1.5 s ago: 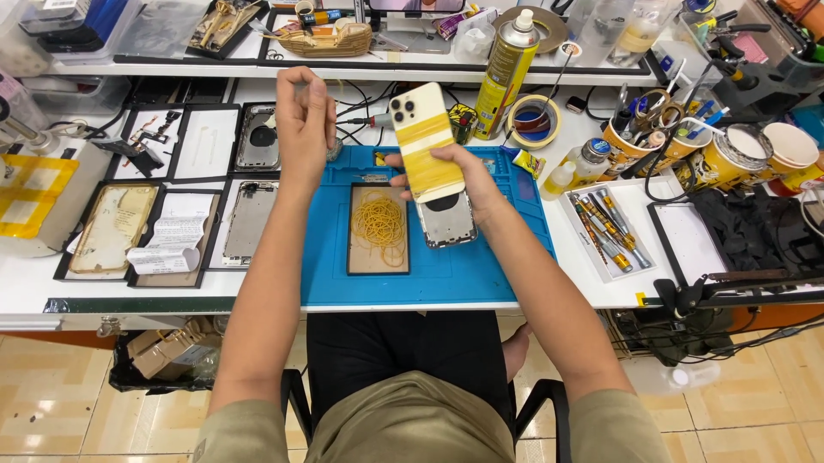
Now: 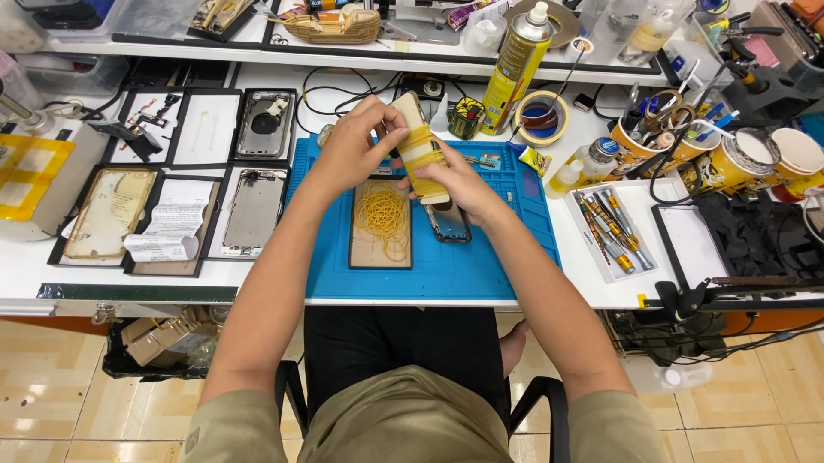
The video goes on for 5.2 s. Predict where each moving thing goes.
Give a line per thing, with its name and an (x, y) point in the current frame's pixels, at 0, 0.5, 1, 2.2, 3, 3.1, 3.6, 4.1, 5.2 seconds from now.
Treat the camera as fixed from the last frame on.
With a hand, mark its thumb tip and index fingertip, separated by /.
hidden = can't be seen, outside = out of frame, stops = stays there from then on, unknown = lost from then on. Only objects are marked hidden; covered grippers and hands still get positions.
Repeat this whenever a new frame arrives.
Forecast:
gold smartphone wrapped in yellow rubber bands: (421, 149) (422, 150) (423, 151) (421, 151) (420, 153) (420, 153) (421, 152) (413, 160) (450, 130)
left hand: (405, 128)/(403, 128) (409, 130)/(405, 129) (407, 129)/(403, 130) (405, 131)/(403, 132) (407, 133)/(403, 130) (406, 133)/(402, 131) (402, 126)/(398, 127) (398, 113)/(400, 118) (398, 200)/(395, 204)
right hand: (412, 171)/(406, 135) (412, 173)/(405, 137) (413, 173)/(404, 136) (413, 174)/(404, 138) (413, 174)/(404, 139) (412, 174)/(403, 138) (415, 174)/(408, 137) (411, 178)/(399, 148) (448, 138)/(436, 123)

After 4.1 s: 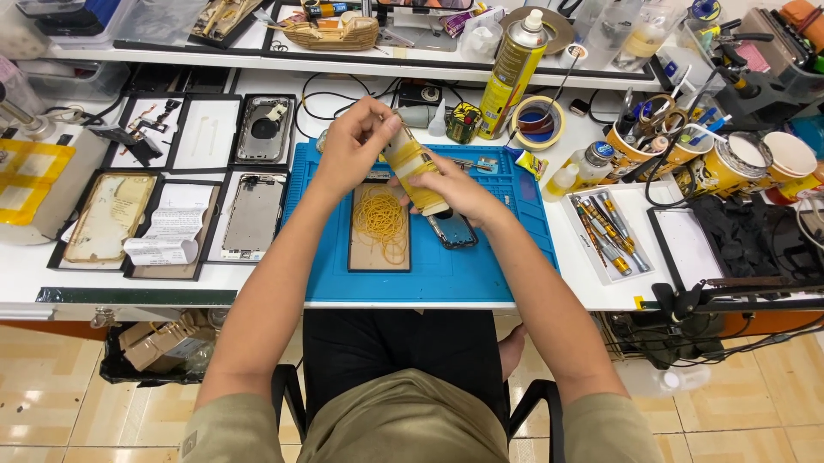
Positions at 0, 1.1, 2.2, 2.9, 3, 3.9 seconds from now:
gold smartphone wrapped in yellow rubber bands: (411, 163) (447, 133) (418, 155) (407, 163) (409, 161) (440, 138)
left hand: (395, 117)/(397, 122) (395, 203)/(393, 207) (407, 138)/(403, 136) (346, 86)/(345, 94) (345, 84)/(346, 93) (394, 212)/(399, 209)
right hand: (408, 181)/(397, 151) (445, 142)/(432, 127) (411, 174)/(403, 141) (406, 183)/(392, 159) (410, 178)/(395, 154) (438, 146)/(426, 135)

